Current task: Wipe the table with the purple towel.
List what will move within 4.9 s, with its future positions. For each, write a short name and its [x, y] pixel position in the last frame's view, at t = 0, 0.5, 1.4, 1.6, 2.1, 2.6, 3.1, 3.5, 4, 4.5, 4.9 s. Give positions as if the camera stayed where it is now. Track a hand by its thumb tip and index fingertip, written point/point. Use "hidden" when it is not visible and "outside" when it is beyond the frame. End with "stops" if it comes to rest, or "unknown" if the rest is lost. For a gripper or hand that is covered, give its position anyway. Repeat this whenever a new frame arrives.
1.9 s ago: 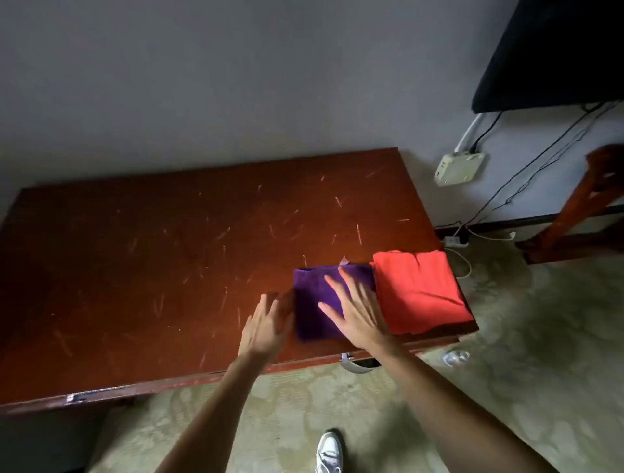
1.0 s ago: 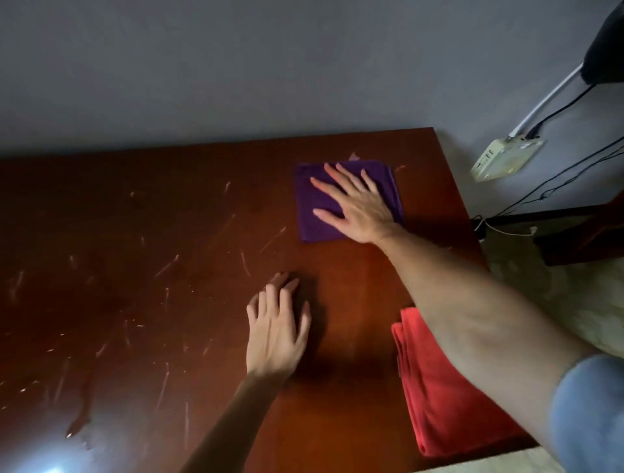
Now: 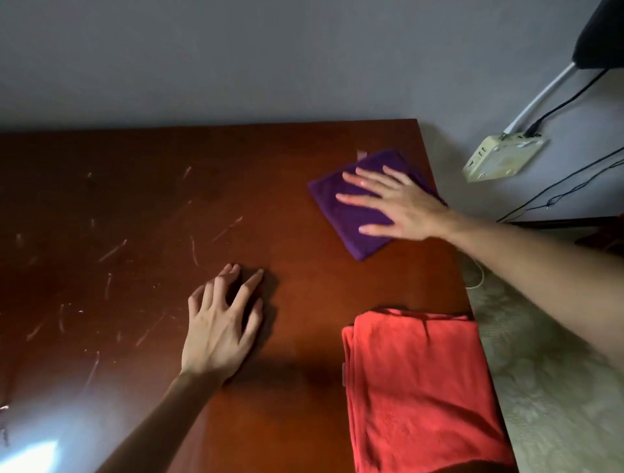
purple towel: [375, 202] [357, 145] [187, 393] [187, 278] [193, 175] [60, 460] [71, 223] [86, 173] outside outside outside
left hand: [258, 304]/[256, 275] [256, 302]/[257, 275] [41, 422]/[62, 381] [37, 422]/[65, 382] [37, 420]/[69, 381] outside outside outside outside outside outside
right hand: [360, 233]/[340, 198] [326, 156]/[328, 127] [161, 424]/[138, 377] [171, 301]/[153, 266] [157, 183]/[171, 149] outside/[9, 441] [52, 246]/[48, 213] [44, 180]/[68, 147] outside outside outside

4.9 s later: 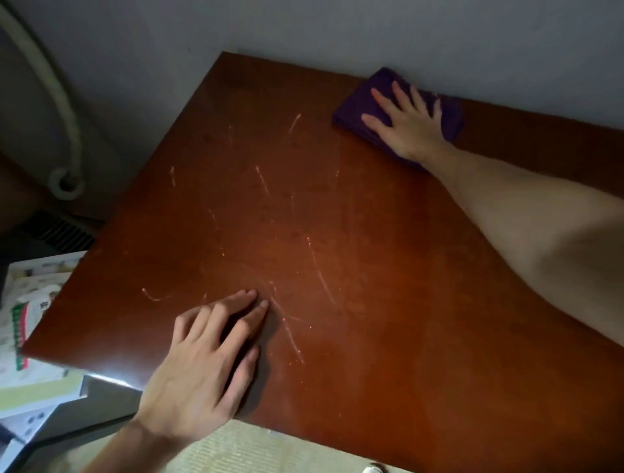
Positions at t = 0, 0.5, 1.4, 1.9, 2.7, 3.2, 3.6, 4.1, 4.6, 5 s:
purple towel: [400, 117] [272, 353] [309, 91] [214, 162] [127, 343] [91, 267] [132, 266] [145, 298] [198, 205] [258, 82]
left hand: [255, 347]/[266, 306] [180, 339]/[185, 316] [104, 286]/[138, 261] [87, 283]/[105, 258] [102, 295]/[101, 250] [38, 226]/[55, 172] [32, 328]/[69, 309] [19, 267]/[38, 258] [92, 215]/[106, 200] [159, 216]/[176, 198]
right hand: [363, 117]/[375, 93] [211, 384]/[226, 311] [277, 90]/[285, 67] [167, 161]/[189, 127] [154, 329]/[213, 283] [128, 246]/[152, 225] [132, 353]/[148, 345] [78, 294]/[115, 238] [160, 226]/[150, 183] [217, 73]/[232, 52]

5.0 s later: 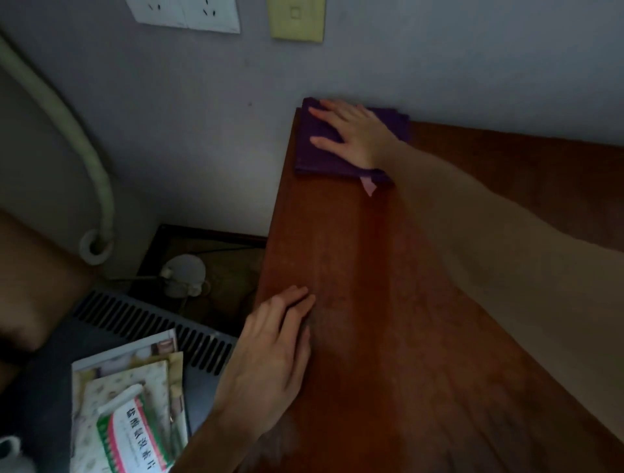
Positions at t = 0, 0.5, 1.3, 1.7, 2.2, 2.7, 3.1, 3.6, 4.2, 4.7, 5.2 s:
purple towel: [351, 141] [392, 310] [440, 199] [449, 161] outside [551, 252] [552, 166] outside outside outside outside
left hand: [310, 328]/[314, 298] [289, 335]/[300, 326] [365, 351]/[359, 310] [367, 355]/[362, 312] [399, 368]/[388, 331] [553, 345]/[517, 300] [557, 341]/[528, 297] [568, 356]/[540, 317] outside/[596, 319] outside/[613, 317] outside
right hand: [312, 140]/[315, 110] [334, 305]/[355, 245] [406, 205]/[389, 168] [408, 154]/[421, 124] outside/[499, 464] [523, 269]/[493, 230] [522, 160]/[516, 131] outside outside/[622, 231] outside outside

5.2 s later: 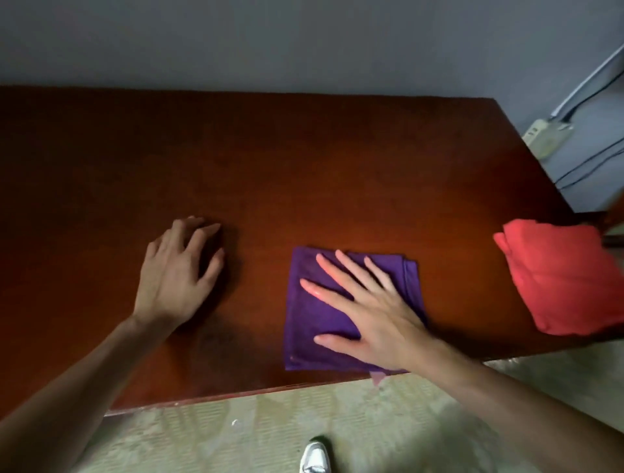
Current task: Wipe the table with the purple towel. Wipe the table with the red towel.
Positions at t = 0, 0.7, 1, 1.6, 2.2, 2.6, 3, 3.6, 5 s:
purple towel: [354, 310] [371, 124] [389, 146] [432, 256] [458, 121] [490, 188] [450, 159] [420, 179] [451, 302]
red towel: [565, 277] [565, 277] [565, 277] [565, 277] [565, 277] [565, 277] [565, 277] [565, 277] [525, 192]
left hand: [220, 252]/[212, 229] [311, 235]/[311, 208] [316, 234]/[314, 206] [376, 235]/[364, 219] [398, 213]/[395, 194] [400, 212]/[396, 193] [396, 212]/[384, 192] [391, 200]/[375, 191] [398, 211]/[402, 190]
right hand: [318, 336]/[306, 281] [352, 122]/[343, 106] [368, 136]/[372, 115] [423, 263]/[403, 229] [445, 116]/[437, 99] [479, 188]/[472, 158] [442, 167]/[422, 144] [402, 184]/[398, 154] [504, 217]/[479, 195]

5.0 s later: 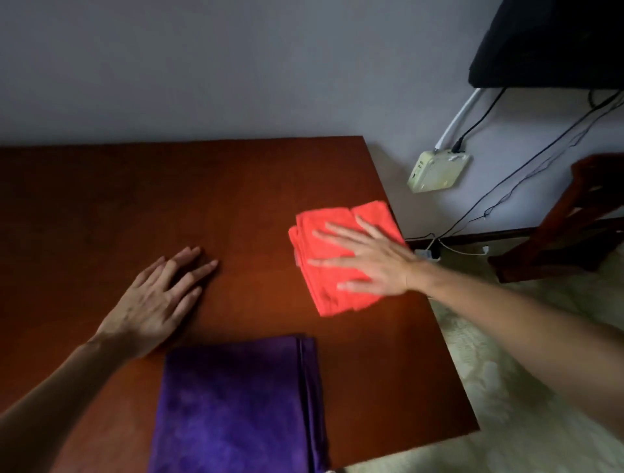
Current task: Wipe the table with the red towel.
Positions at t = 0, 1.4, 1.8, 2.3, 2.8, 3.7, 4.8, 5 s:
red towel: [351, 257] [261, 248] [245, 156] [181, 271] [155, 232] [72, 370] [94, 169] [49, 223]
left hand: [195, 290]/[211, 261] [112, 298]/[129, 268] [114, 297]/[132, 269] [58, 299]/[69, 282] outside/[17, 289] outside outside outside
right hand: [337, 283]/[312, 257] [246, 268]/[220, 247] [221, 164]/[214, 148] [137, 297]/[136, 257] [130, 250]/[114, 219] [5, 419]/[11, 359] [49, 183]/[54, 156] outside/[9, 206]

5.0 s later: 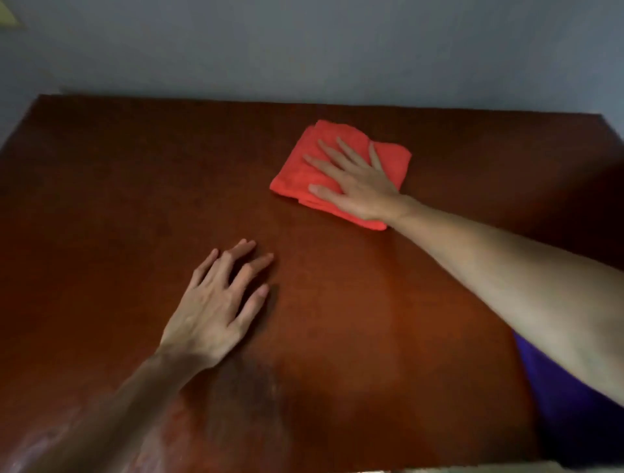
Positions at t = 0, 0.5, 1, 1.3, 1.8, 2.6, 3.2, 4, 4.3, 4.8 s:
red towel: [341, 175] [285, 390] [281, 145] [282, 119] [201, 326] [199, 129] [163, 203] [79, 219] [93, 123] [51, 161]
left hand: [265, 285]/[271, 254] [169, 296]/[180, 265] [166, 287]/[185, 257] [167, 285]/[187, 258] [114, 282]/[121, 265] [59, 291]/[88, 260] [31, 284]/[54, 260] outside outside outside
right hand: [312, 187]/[308, 155] [265, 447]/[230, 388] [262, 166]/[248, 143] [257, 132]/[253, 109] [157, 371]/[160, 307] [177, 148]/[171, 126] [120, 216]/[138, 177] [61, 250]/[44, 219] [60, 139]/[72, 119] [4, 180]/[23, 149]

